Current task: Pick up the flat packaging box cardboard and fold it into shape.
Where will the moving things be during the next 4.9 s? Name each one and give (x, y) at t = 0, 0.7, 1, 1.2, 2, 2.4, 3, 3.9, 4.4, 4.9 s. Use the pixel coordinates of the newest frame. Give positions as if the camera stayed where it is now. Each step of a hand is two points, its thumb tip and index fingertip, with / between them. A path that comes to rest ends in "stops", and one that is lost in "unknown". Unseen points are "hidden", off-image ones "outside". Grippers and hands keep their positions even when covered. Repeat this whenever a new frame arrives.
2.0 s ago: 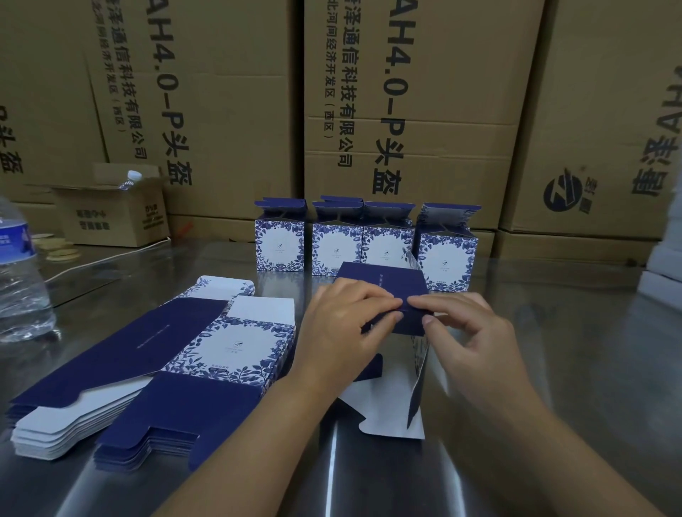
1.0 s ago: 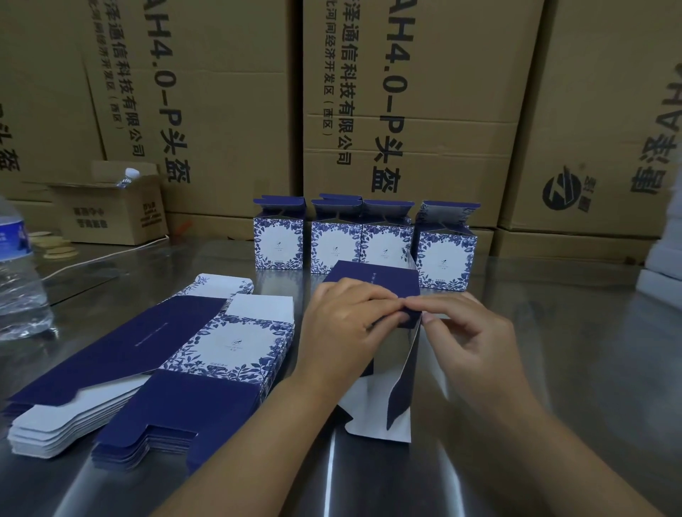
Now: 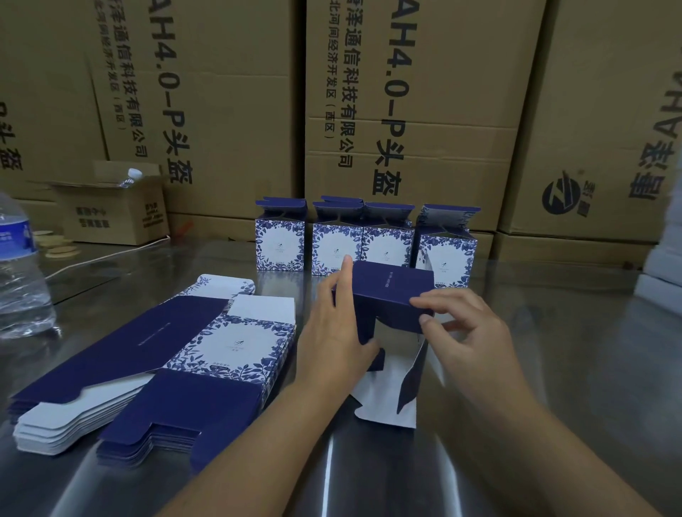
navy and white floral packaging box: (386, 328) (386, 327) (378, 319) (371, 303) (387, 299) (404, 295) (406, 309) (403, 325) stops
left hand: (383, 334)/(347, 251) (386, 335)/(360, 259) (378, 319)/(342, 265) (369, 299)/(328, 279) (381, 305)/(363, 309) (408, 339)/(402, 330) (345, 366)/(380, 355) (377, 319)/(395, 281) (375, 308)/(391, 286) (362, 312)/(388, 286)
right hand: (421, 316)/(410, 302) (426, 307)/(413, 297) (437, 297)/(422, 278) (435, 297)/(421, 280) (427, 309)/(431, 266) (436, 306)/(441, 269) (454, 292)/(435, 276) (439, 300)/(419, 292) (458, 297)/(415, 308) (430, 316)/(411, 308)

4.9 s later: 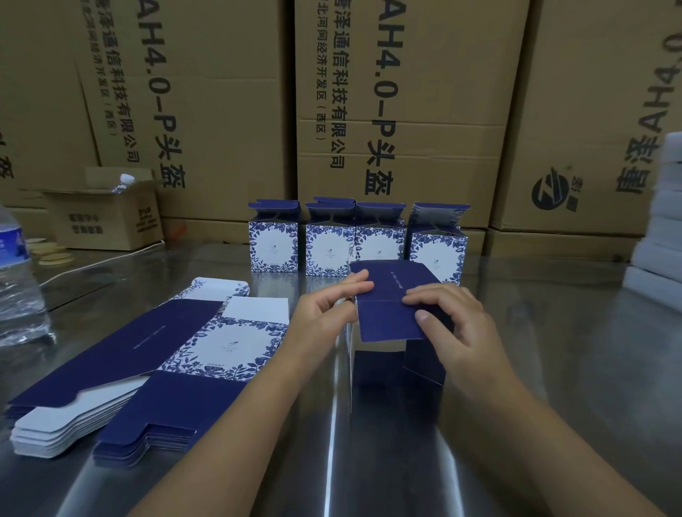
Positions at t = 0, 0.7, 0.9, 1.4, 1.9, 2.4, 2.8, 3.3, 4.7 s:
navy and white floral packaging box: (396, 320) (396, 322) (400, 322) (403, 322) (409, 322) (417, 325) (421, 326) (426, 327) (416, 327)
left hand: (353, 309)/(377, 283) (376, 312)/(382, 296) (380, 306)/(385, 296) (383, 307)/(391, 301) (384, 316)/(395, 300) (381, 321)/(389, 275) (388, 319)/(394, 278) (397, 326)/(406, 284) (375, 318)/(400, 292)
right hand: (418, 312)/(400, 303) (399, 325)/(400, 295) (401, 314)/(400, 297) (400, 311)/(397, 297) (403, 310)/(401, 301) (398, 314)/(394, 304) (391, 313)/(389, 304) (393, 309)/(386, 303) (395, 314)/(395, 299)

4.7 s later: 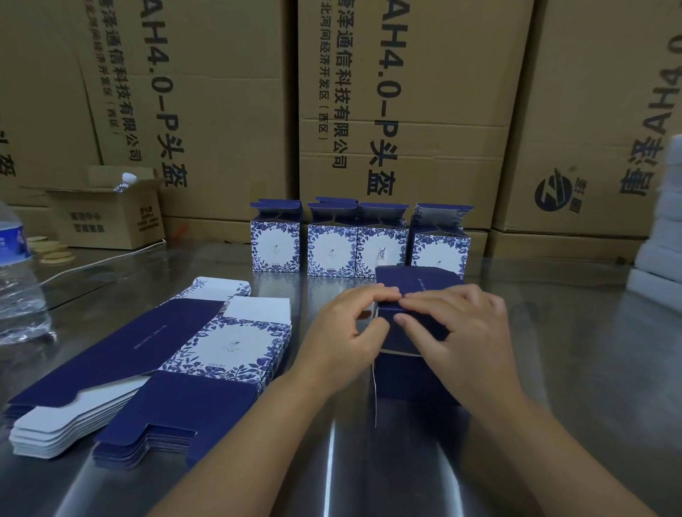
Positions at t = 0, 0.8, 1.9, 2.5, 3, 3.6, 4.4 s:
navy and white floral packaging box: (420, 328) (418, 330) (404, 327) (395, 328) (387, 328) stops
left hand: (378, 320)/(404, 293) (383, 312)/(398, 300) (386, 312)/(396, 294) (393, 311)/(402, 301) (387, 306)/(394, 302) (380, 302)/(388, 299) (394, 309)/(396, 294)

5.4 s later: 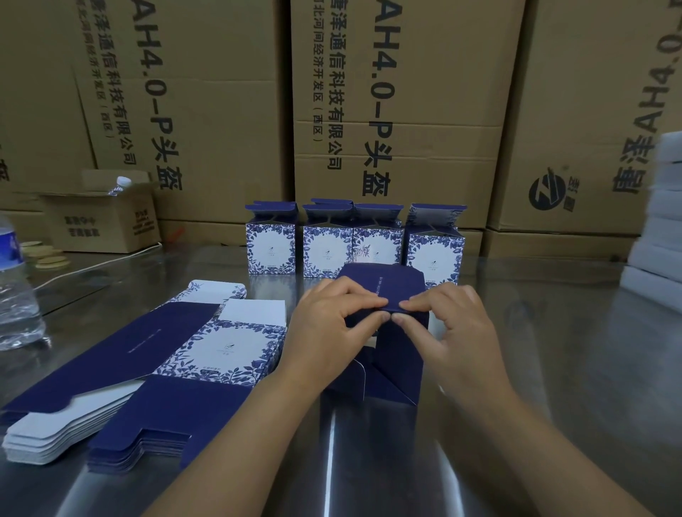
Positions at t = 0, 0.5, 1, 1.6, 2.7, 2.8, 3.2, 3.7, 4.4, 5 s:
navy and white floral packaging box: (379, 328) (381, 325) (382, 326) (389, 326) (387, 305) (384, 305) (383, 313) stops
left hand: (387, 309)/(387, 295) (363, 331)/(368, 277) (360, 326)/(369, 276) (372, 313)/(375, 281) (328, 315)/(344, 290) (333, 318)/(341, 279) (358, 321)/(349, 271) (359, 331)/(337, 274) (373, 337)/(345, 281) (374, 323)/(334, 280)
right hand: (397, 315)/(401, 309) (397, 316)/(401, 308) (398, 315)/(396, 304) (406, 315)/(400, 285) (419, 307)/(424, 285) (411, 315)/(423, 282) (398, 333)/(428, 266) (384, 343)/(406, 296) (391, 334)/(423, 303) (385, 332)/(418, 302)

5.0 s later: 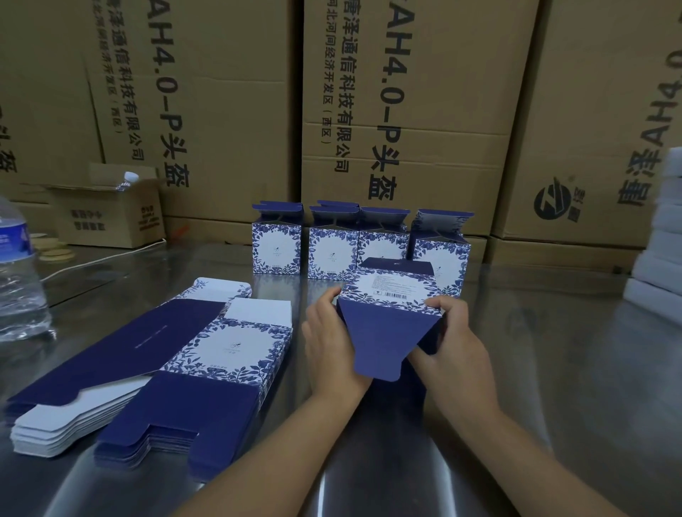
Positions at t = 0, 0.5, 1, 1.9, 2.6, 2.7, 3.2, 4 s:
left hand: (381, 326)/(342, 283) (382, 328)/(343, 283) (362, 320)/(367, 274) (370, 307)/(376, 296) (369, 305)/(375, 297) (369, 306)/(376, 299) (383, 309)/(397, 292) (394, 315)/(399, 302)
right hand: (392, 336)/(428, 307) (401, 331)/(419, 297) (460, 315)/(429, 294) (422, 313)/(424, 299) (419, 314)/(427, 307) (419, 314)/(424, 305) (414, 317)/(409, 304) (406, 323)/(408, 311)

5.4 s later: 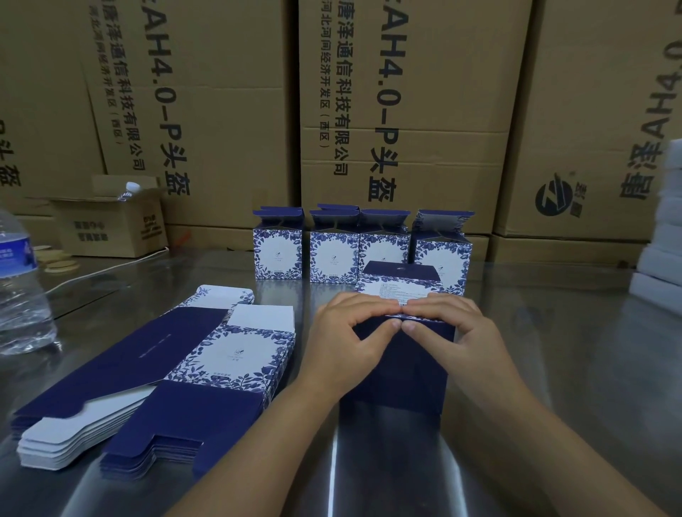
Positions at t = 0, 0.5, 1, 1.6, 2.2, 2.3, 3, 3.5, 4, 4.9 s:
left hand: (397, 318)/(403, 303) (405, 314)/(409, 308) (392, 316)/(388, 305) (366, 312)/(372, 299) (366, 309)/(369, 299) (366, 309)/(369, 299) (377, 317)/(374, 293) (381, 312)/(384, 301) (385, 323)/(381, 302) (387, 332)/(375, 294)
right hand: (402, 327)/(398, 314) (409, 330)/(404, 292) (407, 331)/(417, 313) (429, 324)/(437, 315) (434, 320)/(434, 311) (431, 320)/(433, 313) (416, 324)/(424, 295) (418, 321)/(419, 308) (408, 333)/(439, 276) (406, 336)/(437, 295)

